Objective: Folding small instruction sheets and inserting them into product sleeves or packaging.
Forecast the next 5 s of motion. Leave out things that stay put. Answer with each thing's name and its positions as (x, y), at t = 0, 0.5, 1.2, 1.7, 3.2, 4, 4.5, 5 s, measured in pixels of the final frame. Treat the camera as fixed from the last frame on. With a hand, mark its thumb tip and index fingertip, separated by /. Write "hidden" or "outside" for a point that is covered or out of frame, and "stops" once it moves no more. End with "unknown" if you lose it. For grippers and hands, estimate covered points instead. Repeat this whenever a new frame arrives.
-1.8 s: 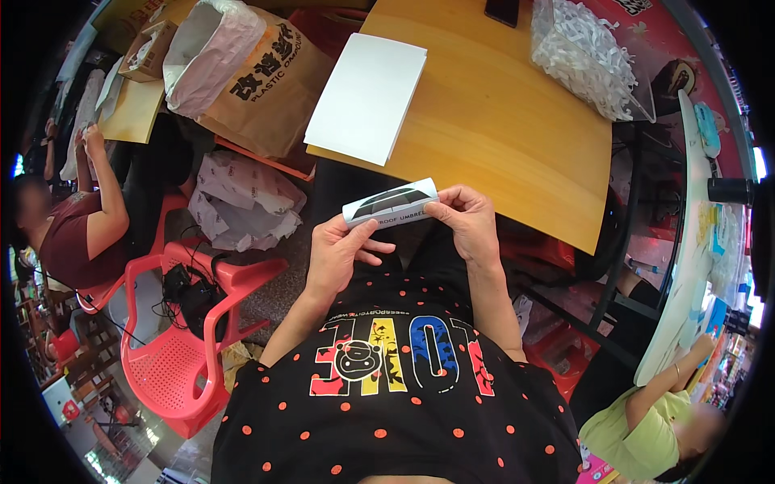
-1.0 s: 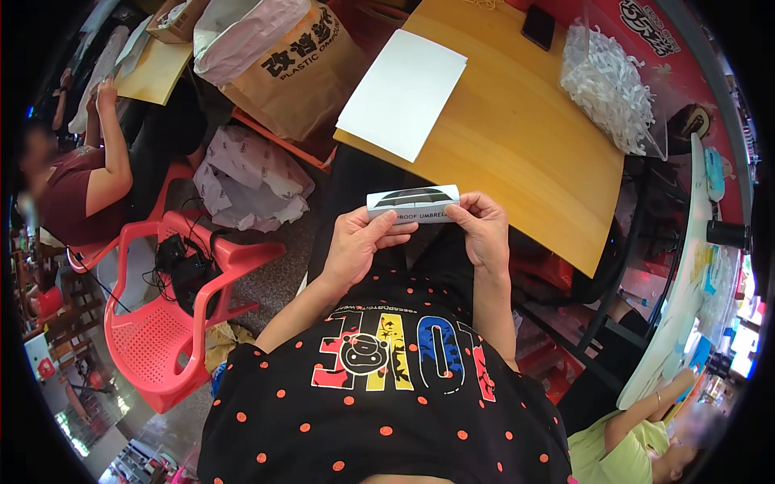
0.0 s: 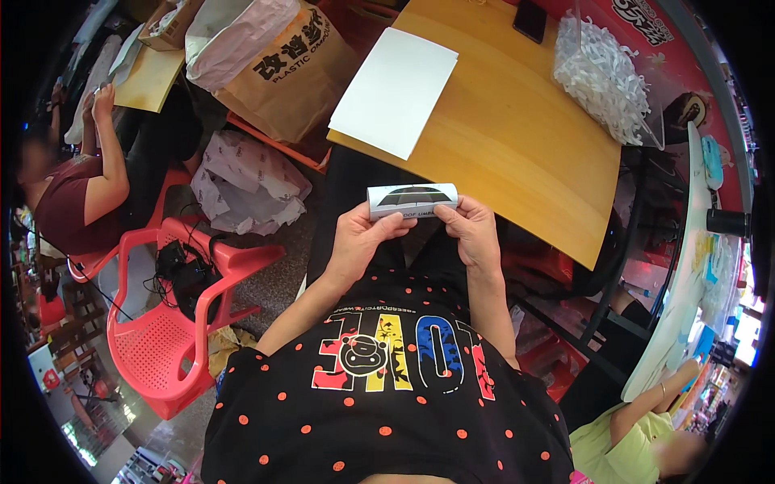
left hand: (396, 212)/(406, 204) (388, 208)/(398, 198) (411, 217)/(414, 202) (412, 216)/(416, 202) (409, 226)/(409, 212) (404, 234)/(409, 219) (402, 232)/(406, 219) (407, 234)/(416, 221)
right hand: (439, 207)/(437, 199) (446, 210)/(456, 192) (455, 218)/(460, 211) (455, 216)/(461, 211) (474, 211)/(473, 205) (456, 213)/(458, 218) (479, 213)/(476, 212) (461, 244)/(463, 246)

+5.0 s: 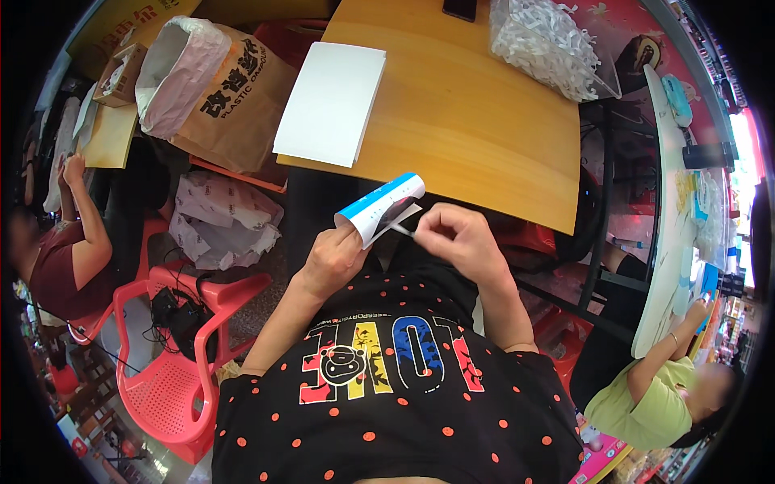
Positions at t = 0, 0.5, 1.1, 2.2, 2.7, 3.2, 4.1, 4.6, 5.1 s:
printed umbrella paper sleeve: (380, 208) (395, 207) (367, 187) (373, 190) (390, 187) (362, 216) hidden hidden hidden
printed umbrella paper sheet with white back: (332, 103) (332, 103) (332, 103) (332, 103) (332, 103) (332, 103) (332, 103) (332, 101) (351, 138)
white adhesive backing strip: (402, 230) (530, 85) hidden hidden hidden hidden hidden hidden hidden
left hand: (370, 239)/(374, 224) (382, 228)/(386, 214) (341, 196)/(355, 191) (372, 203)/(366, 191) (357, 197)/(367, 203) (318, 224)/(323, 230) (175, 342)/(185, 335) outside (236, 295)/(250, 315)
right hand: (419, 237)/(423, 239) (589, 98)/(583, 96) (442, 189)/(450, 177) (404, 195)/(397, 189) (420, 191)/(413, 186) (408, 212)/(404, 224) (359, 175)/(355, 141) (359, 161)/(352, 155) (404, 178)/(394, 164)

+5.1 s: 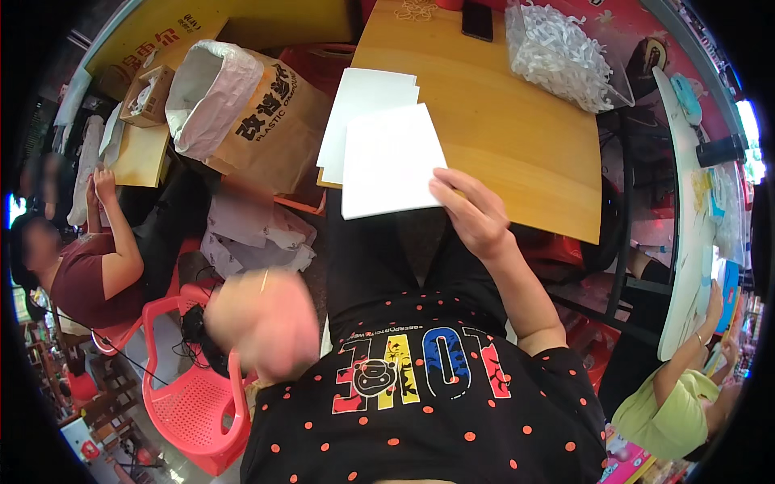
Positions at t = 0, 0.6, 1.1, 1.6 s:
printed umbrella paper sheet with white back: (391, 161) (408, 236) (428, 241) (426, 225)
left hand: (296, 306)/(307, 325) (387, 239)/(393, 206) (405, 262)/(424, 252) (397, 247)/(408, 241)
right hand: (443, 198)/(434, 185) (470, 253)/(468, 246) (459, 224)/(452, 221) (466, 220)/(465, 216)

